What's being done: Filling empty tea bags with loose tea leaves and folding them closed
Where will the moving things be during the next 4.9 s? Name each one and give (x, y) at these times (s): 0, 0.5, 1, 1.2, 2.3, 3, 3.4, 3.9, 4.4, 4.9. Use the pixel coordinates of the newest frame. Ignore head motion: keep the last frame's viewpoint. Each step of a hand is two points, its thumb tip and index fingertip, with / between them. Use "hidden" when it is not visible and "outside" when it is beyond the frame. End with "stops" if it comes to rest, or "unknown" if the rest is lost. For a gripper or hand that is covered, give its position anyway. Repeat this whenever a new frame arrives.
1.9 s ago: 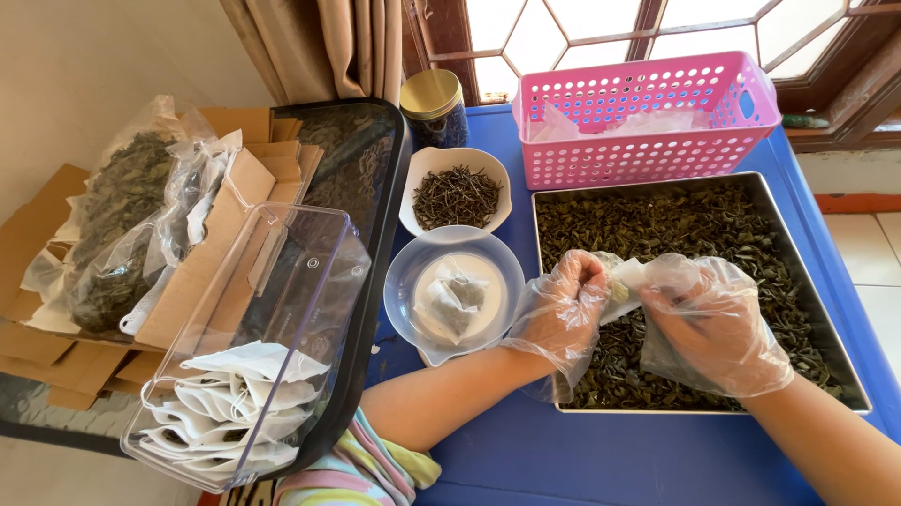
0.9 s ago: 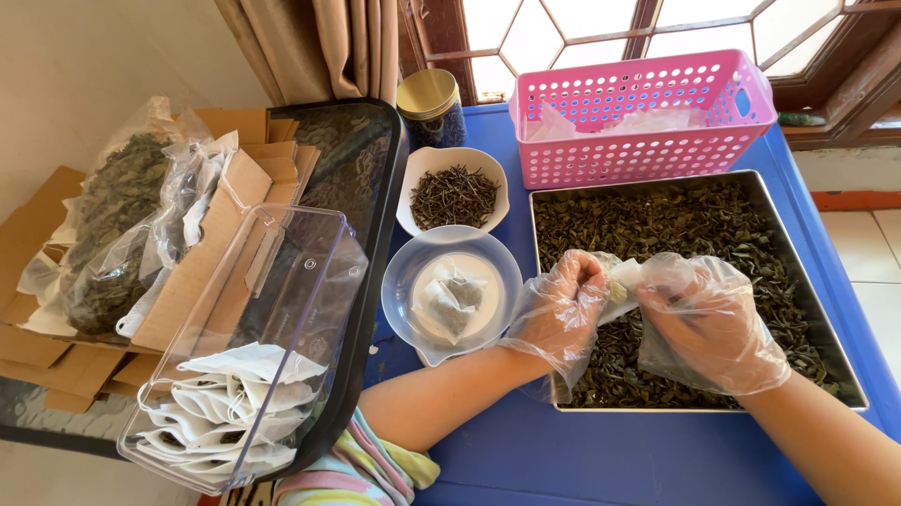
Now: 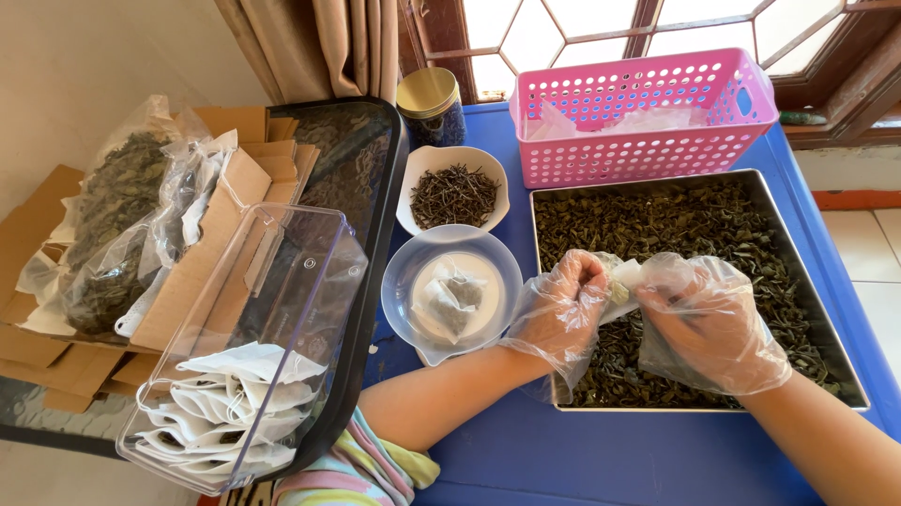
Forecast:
white filled tea bag: (621, 288) (620, 288) (620, 288) (620, 289) (616, 287) (625, 282) (623, 286) (625, 286) (629, 289) (496, 244)
left hand: (599, 280)/(598, 283) (599, 280)/(598, 284) (599, 281)/(598, 283) (599, 281)/(597, 284) (593, 279)/(592, 281) (610, 283)/(607, 280) (615, 299)/(617, 282) (631, 309)/(629, 291) (637, 319)/(625, 291) (636, 333)/(687, 334)
right hand: (644, 290)/(637, 288) (644, 291)/(639, 287) (644, 290)/(638, 290) (643, 290)/(637, 289) (633, 299)/(639, 292) (652, 288)/(651, 278) (651, 295)/(645, 286) (645, 298)/(652, 289) (654, 294)/(656, 293) (534, 247)/(520, 246)

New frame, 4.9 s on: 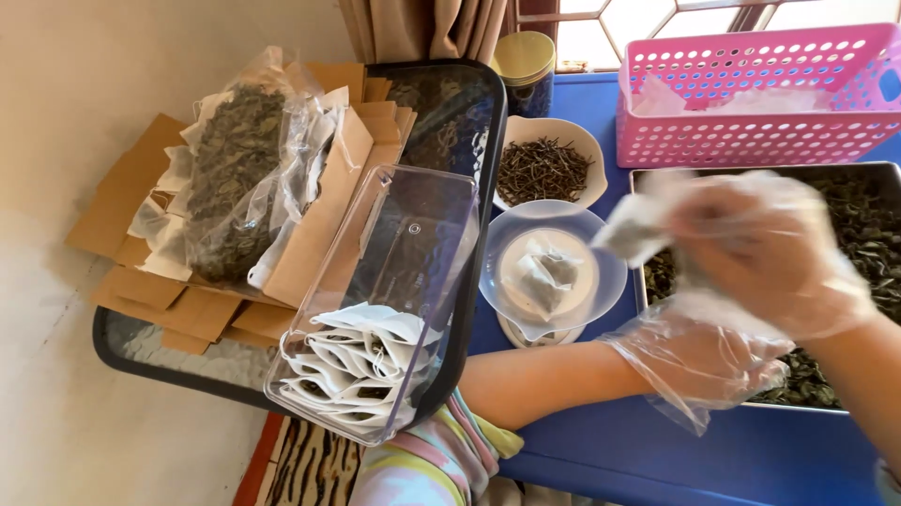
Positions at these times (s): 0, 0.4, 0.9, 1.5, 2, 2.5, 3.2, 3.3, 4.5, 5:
white filled tea bag: (632, 231) (570, 270) (570, 270) (570, 270) (570, 270) (570, 270) (580, 276) (589, 259) hidden hidden
left hand: (728, 331)/(787, 336) (716, 343)/(752, 328) (761, 404)/(773, 391) (766, 400)/(793, 393) (760, 397)/(778, 402) (770, 414)/(794, 397) (821, 434)/(830, 375) (789, 420)/(839, 396) (302, 447)/(253, 358) (427, 381)/(409, 290)
right hand: (675, 237)/(655, 234) (617, 227)/(592, 232) (652, 256)/(714, 283) (707, 288)/(700, 279) (648, 229)/(705, 282) (618, 244)/(623, 221) (596, 276)/(586, 281) (592, 228)/(587, 267) (358, 268)/(381, 287) (527, 194)/(547, 229)

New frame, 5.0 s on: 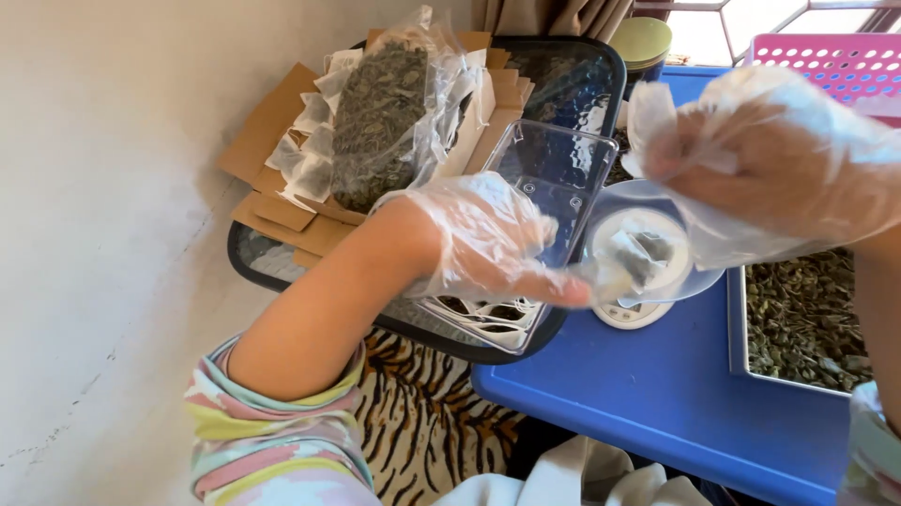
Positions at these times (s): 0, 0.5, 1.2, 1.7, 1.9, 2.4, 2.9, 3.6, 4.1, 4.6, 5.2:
white filled tea bag: (642, 250) (642, 250) (645, 249) (587, 152) (524, 202) hidden hidden hidden hidden hidden hidden
white filled tea bag: (625, 268) (625, 268) (625, 268) (625, 268) (625, 268) (625, 268) (625, 268) (627, 265) (564, 165) (460, 216) hidden
left hand: (591, 296)/(540, 236) (579, 353)/(493, 295) (589, 315)/(491, 289) (485, 128)/(536, 115) (506, 83)/(567, 139) (590, 281)/(541, 273) (566, 328)/(530, 272) (589, 286)/(530, 262) (500, 209)/(441, 230) (538, 109)/(558, 174) (586, 219)/(528, 235)
right hand: (661, 161)/(673, 197) (638, 230)/(629, 213) (664, 207)/(658, 211) (663, 97)/(673, 166) (558, 193)/(556, 207) (564, 150)/(573, 137) (634, 105)/(630, 121) (618, 236)/(623, 227) (597, 111)/(623, 145) (524, 217)/(508, 192) (626, 158)/(636, 176)

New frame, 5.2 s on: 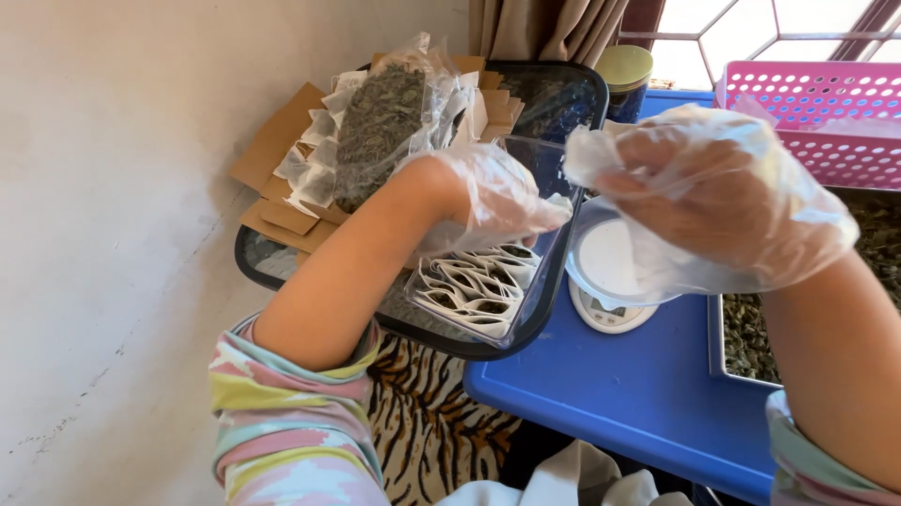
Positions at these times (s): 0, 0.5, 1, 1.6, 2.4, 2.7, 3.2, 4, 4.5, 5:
white drawstring tea bag: hidden hidden hidden hidden hidden hidden (835, 134) (804, 284) (808, 284) (817, 275)
empty white drawstring tea bag: hidden hidden hidden hidden hidden hidden (899, 128) (838, 257) (855, 263) hidden
left hand: (570, 217)/(520, 235) (565, 301)/(531, 246) (569, 299)/(551, 230) (811, 401)/(782, 379) (776, 392)/(780, 392) (771, 399)/(800, 393) (779, 386)/(780, 387) (829, 324)/(783, 247) (821, 294)/(790, 241) (816, 295)/(797, 243)
right hand: (605, 165)/(615, 181) (761, 227)/(794, 264) (892, 340)/(886, 324) (846, 422)/(846, 398) (792, 77)/(781, 58) (778, 72)/(777, 49) outside (853, 266)/(858, 268) (894, 232)/(889, 235) (848, 265)/(840, 258)

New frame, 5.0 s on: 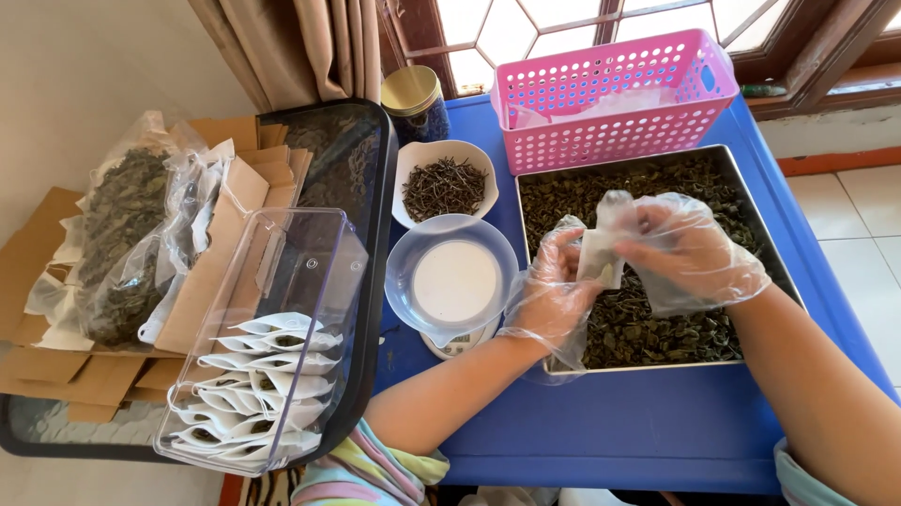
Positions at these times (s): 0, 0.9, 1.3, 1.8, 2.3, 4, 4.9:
white drawstring tea bag: (601, 259) (601, 257) (596, 247) (604, 263) (582, 259) (598, 280) (618, 262)
left hand: (606, 278)/(583, 231) (594, 258)/(585, 263) (594, 260)/(581, 256) (622, 280)/(613, 255) (607, 280)/(584, 237) (587, 271)/(611, 262) (635, 296)/(619, 283)
right hand: (616, 246)/(611, 240) (626, 247)/(617, 239) (626, 249)/(617, 236) (621, 269)/(610, 257) (611, 327)/(635, 303) (609, 288)/(602, 283) (643, 242)/(634, 254)

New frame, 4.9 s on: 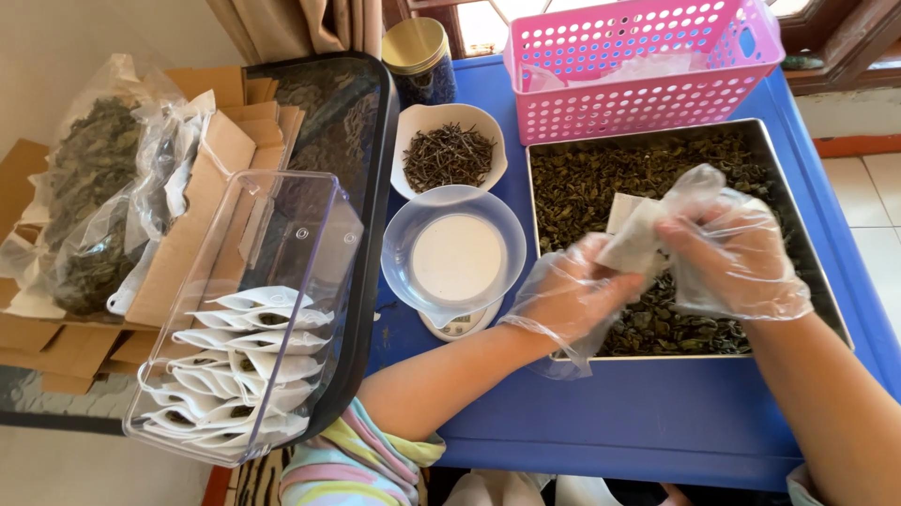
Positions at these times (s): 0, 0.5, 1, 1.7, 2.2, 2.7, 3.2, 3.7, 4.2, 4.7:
white drawstring tea bag: (635, 242) (449, 254) stops
empty white drawstring tea bag: (626, 212) (626, 212) hidden hidden (616, 250) (601, 215) (614, 209) (605, 210) (609, 227) (606, 218)
left hand: (649, 280)/(630, 264) (682, 362)/(700, 351) (653, 347)/(662, 354) (654, 355)/(667, 356) (650, 353)/(666, 354) (664, 364)/(666, 346) (660, 349)/(651, 339) (640, 290)/(641, 267) (620, 262)/(617, 254) (611, 248)/(618, 264)
right hand: (661, 220)/(651, 233) (500, 213)/(499, 193) (621, 208)/(590, 207) (609, 248)/(594, 233) (621, 229)/(581, 206) (592, 210)/(614, 222) (611, 205)/(641, 215) (635, 210)/(642, 225) (640, 235)/(624, 236) (624, 246)/(621, 236)

